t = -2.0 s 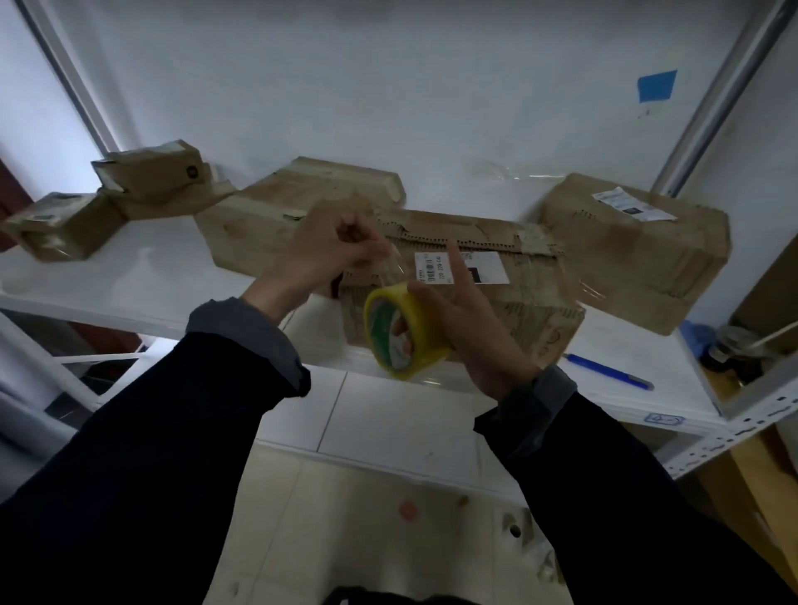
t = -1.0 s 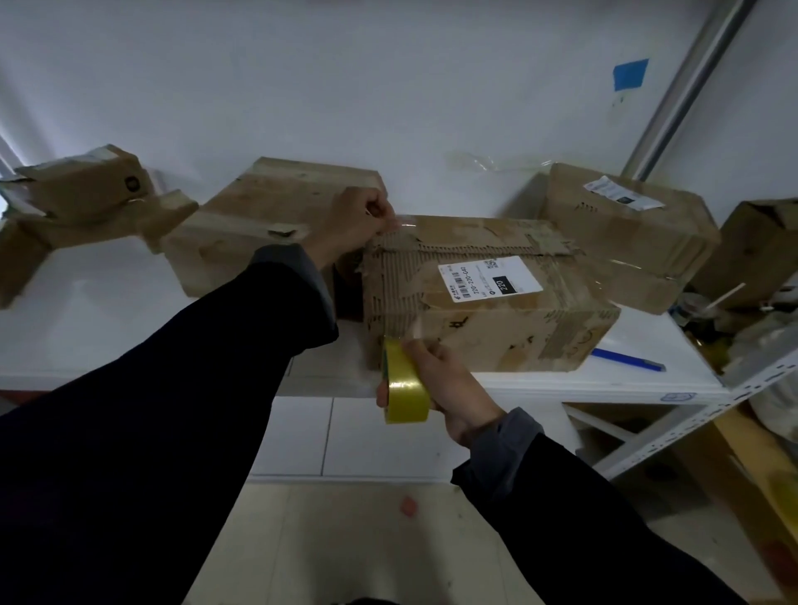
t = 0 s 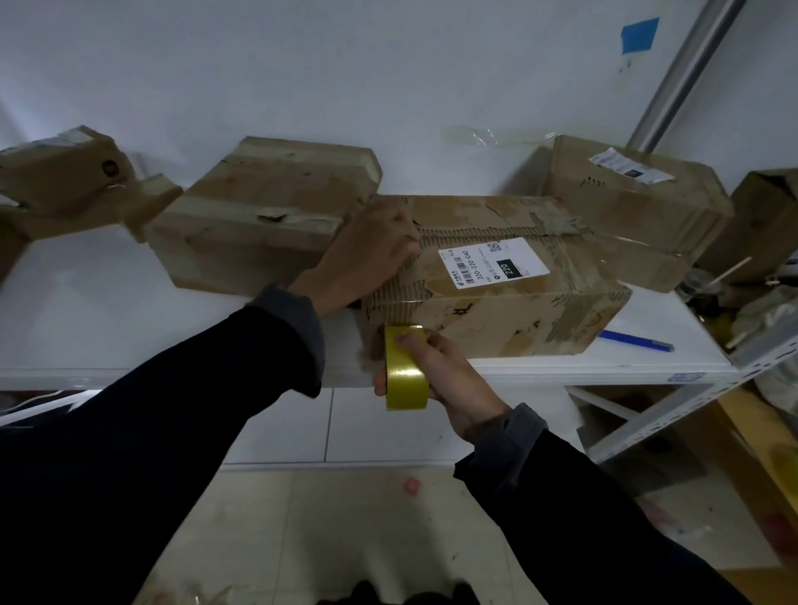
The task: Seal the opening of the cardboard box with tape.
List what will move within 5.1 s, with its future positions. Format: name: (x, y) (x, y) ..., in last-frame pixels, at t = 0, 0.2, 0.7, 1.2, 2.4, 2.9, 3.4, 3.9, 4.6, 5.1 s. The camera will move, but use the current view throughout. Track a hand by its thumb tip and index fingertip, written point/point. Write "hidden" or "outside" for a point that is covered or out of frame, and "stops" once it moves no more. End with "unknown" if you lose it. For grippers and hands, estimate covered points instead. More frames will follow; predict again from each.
yellow tape roll: (405, 368) (405, 370) (409, 409) (405, 405) (396, 375) (408, 264) (406, 199) (408, 170) (398, 156) (398, 198)
worn cardboard box with shipping label: (489, 277) (489, 277) (489, 277) (490, 276) (494, 277) (498, 220) (494, 207) (489, 195) (470, 190) (477, 193)
left hand: (417, 239)/(414, 239) (440, 310)/(429, 251) (439, 311)/(428, 251) (408, 325)/(355, 259) (418, 289)/(372, 262) (421, 199)/(404, 242) (369, 167)/(369, 202) (379, 124)/(344, 98) (384, 202)/(403, 121) (388, 200)/(398, 115)
right hand: (400, 336)/(393, 342) (392, 342)/(382, 350) (389, 364)/(382, 384) (406, 364)/(397, 380) (607, 277)/(612, 286) (617, 199)/(635, 224) (503, 179)/(518, 160) (412, 157)/(404, 189) (394, 161)/(392, 207) (394, 185)/(371, 203)

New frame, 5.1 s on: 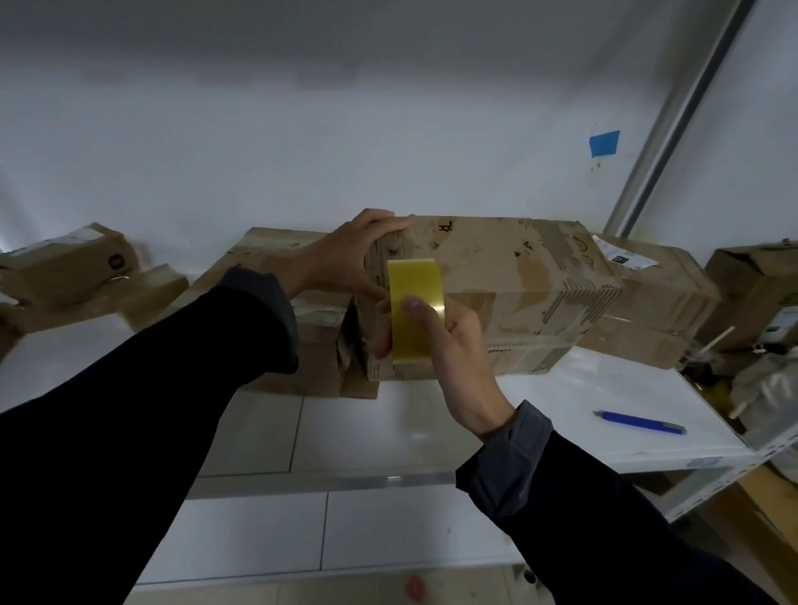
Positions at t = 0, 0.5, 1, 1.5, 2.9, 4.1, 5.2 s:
yellow tape roll: (415, 309) (411, 318) (405, 315) (414, 360) (439, 402) (434, 432) (465, 424)
worn cardboard box with shipping label: (486, 296) (484, 294) (483, 295) (481, 298) (484, 309) (491, 314) (497, 322)
left hand: (397, 298)/(403, 220) (395, 303)/(405, 243) (378, 300)/(405, 246) (395, 296)/(405, 240) (428, 300)/(397, 262) (438, 336)/(364, 257) (445, 325)/(363, 274)
right hand: (413, 298)/(388, 313) (414, 298)/(385, 314) (404, 291)/(378, 309) (406, 329)/(386, 351) (439, 382)/(426, 405) (424, 396)/(424, 411) (467, 392)/(453, 421)

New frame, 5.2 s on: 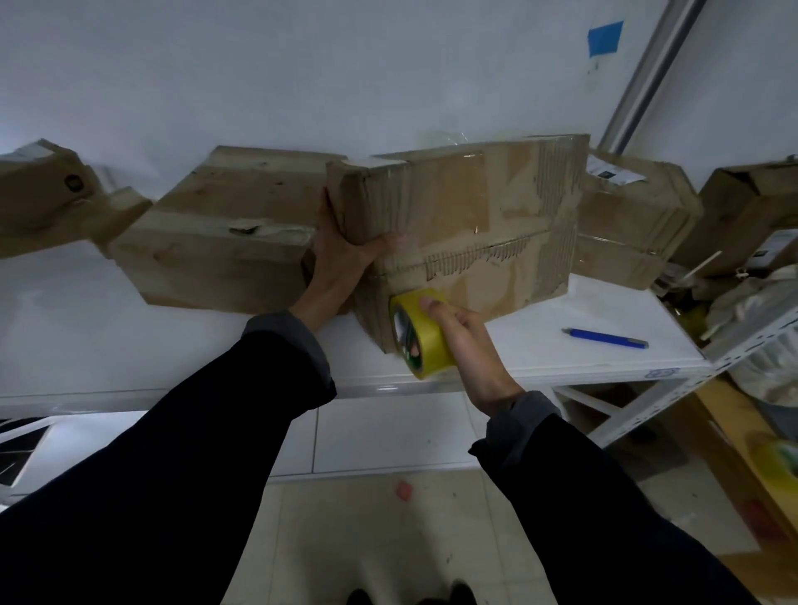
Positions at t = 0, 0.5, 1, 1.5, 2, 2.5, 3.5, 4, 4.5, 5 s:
yellow tape roll: (423, 333) (453, 316) (496, 292) (481, 282) (479, 285) (563, 336) (545, 387) (548, 397) (520, 388) (526, 386)
worn cardboard box with shipping label: (461, 234) (457, 239) (458, 265) (471, 287) (476, 282) (487, 285) (491, 286) (491, 286) (463, 278) (451, 278)
left hand: (407, 238)/(327, 189) (399, 228)/(320, 229) (411, 247)/(343, 285) (405, 292)/(338, 259) (479, 345)/(425, 259) (509, 362)/(429, 261) (513, 370)/(442, 277) (512, 369)/(444, 278) (391, 264)/(361, 251) (365, 259)/(365, 267)
right hand: (425, 303)/(412, 330) (456, 301)/(448, 315) (516, 296)/(500, 285) (483, 297)/(511, 282) (485, 304)/(499, 275) (550, 330)/(566, 284) (534, 373)/(538, 338) (538, 395)/(545, 353) (516, 393)/(510, 379) (502, 388)/(500, 382)

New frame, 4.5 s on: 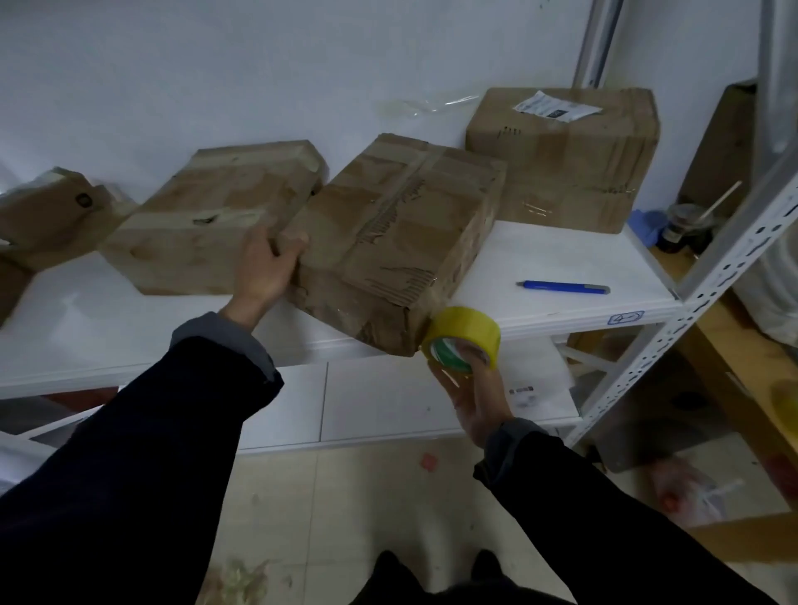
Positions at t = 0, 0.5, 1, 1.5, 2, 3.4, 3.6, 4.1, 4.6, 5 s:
yellow tape roll: (461, 342) (462, 339) (474, 237) (402, 86) (370, 121) (479, 168) (469, 188) (428, 200) (387, 188) (358, 217)
worn cardboard box with shipping label: (393, 240) (385, 240) (361, 219) (362, 200) (347, 209) (360, 205) (360, 209) (337, 207) (389, 215) (386, 223)
left hand: (309, 232)/(292, 224) (293, 231)/(299, 239) (268, 244)/(284, 255) (313, 274)/(326, 287) (342, 185)/(323, 139) (317, 151)/(322, 133) (312, 180)/(300, 127) (273, 191)/(309, 209) (321, 267)/(337, 259) (333, 255)/(318, 229)
right hand: (453, 347)/(456, 334) (438, 342)/(439, 337) (445, 261)/(451, 250) (411, 114)/(411, 119) (392, 125)/(390, 121) (501, 165)/(491, 138) (487, 184)/(476, 164) (432, 202)/(430, 187) (397, 179)/(408, 149) (357, 208)/(374, 186)

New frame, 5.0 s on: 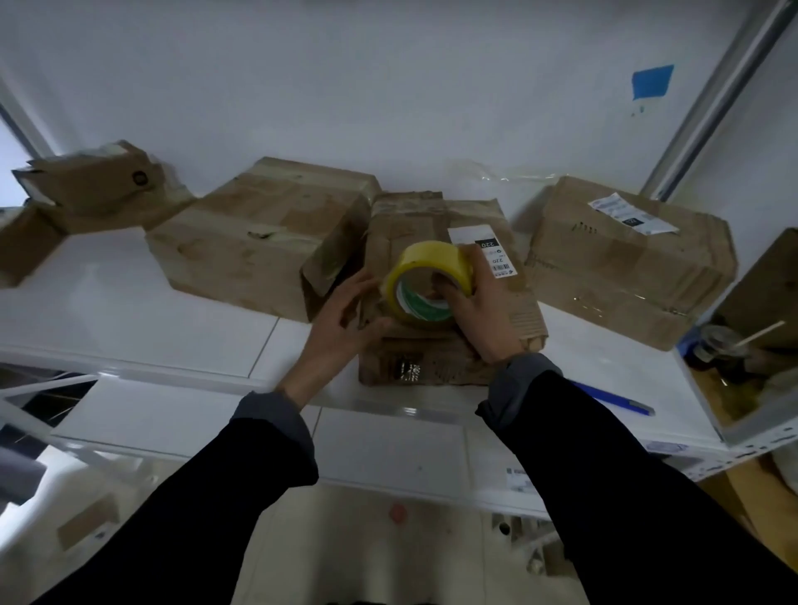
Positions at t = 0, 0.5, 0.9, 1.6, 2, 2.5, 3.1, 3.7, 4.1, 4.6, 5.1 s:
yellow tape roll: (428, 283) (532, 255) (533, 254) (515, 273) (516, 283) (604, 286) (559, 335) (567, 338) stops
blue utility knife: (615, 399) (615, 399) (615, 399) (615, 399) (615, 399) (615, 399) (615, 399) (645, 378) (672, 322) (618, 311) (605, 308)
left hand: (391, 313)/(380, 281) (409, 333)/(397, 286) (417, 339)/(396, 270) (457, 348)/(403, 285) (525, 339)/(474, 272) (519, 339)/(468, 278) (551, 352)/(527, 285) (566, 310)/(562, 305) (564, 304)/(560, 309) (561, 303)/(559, 312) (560, 303)/(554, 307)
right hand: (432, 277)/(450, 256) (554, 258)/(544, 211) (556, 247)/(555, 206) (533, 263)/(526, 225) (533, 272)/(541, 243) (635, 289)/(627, 249) (570, 331)/(571, 330) (616, 374)/(618, 375) (605, 322)/(606, 317) (576, 316)/(564, 307) (570, 306)/(555, 303)

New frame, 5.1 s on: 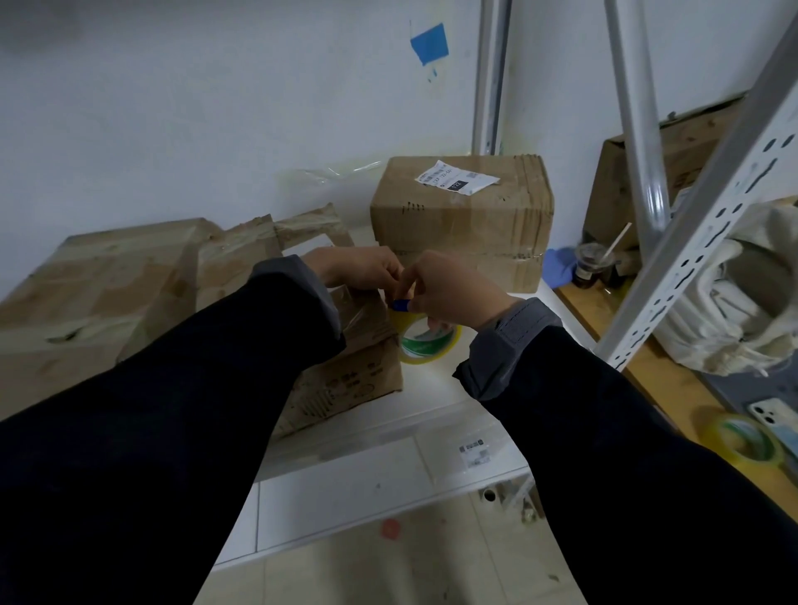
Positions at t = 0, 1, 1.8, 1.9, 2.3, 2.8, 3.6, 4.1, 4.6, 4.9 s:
yellow tape roll: (424, 331) (424, 331) (423, 322) (423, 321) (422, 321) (419, 323) (423, 312) (441, 279) (430, 291) (431, 323)
blue utility knife: (400, 304) (400, 308) (482, 319) (473, 315) (469, 332) (469, 332) (469, 332) (469, 332) hidden hidden
left hand: (409, 292)/(400, 301) (402, 293)/(401, 301) (413, 292)/(417, 294) (413, 292)/(419, 294) (413, 292)/(419, 294) (393, 290)/(393, 298) (387, 315)/(381, 321) (403, 310)/(389, 323) (415, 269)/(406, 261) (412, 278)/(410, 275)
right hand: (409, 296)/(393, 299) (403, 298)/(392, 293) (498, 321)/(489, 318) (487, 317)/(481, 319) (472, 318)/(432, 294) (435, 325)/(423, 300) (440, 301)/(416, 284) (470, 277)/(455, 255) (432, 318)/(452, 283) (422, 311)/(437, 310)

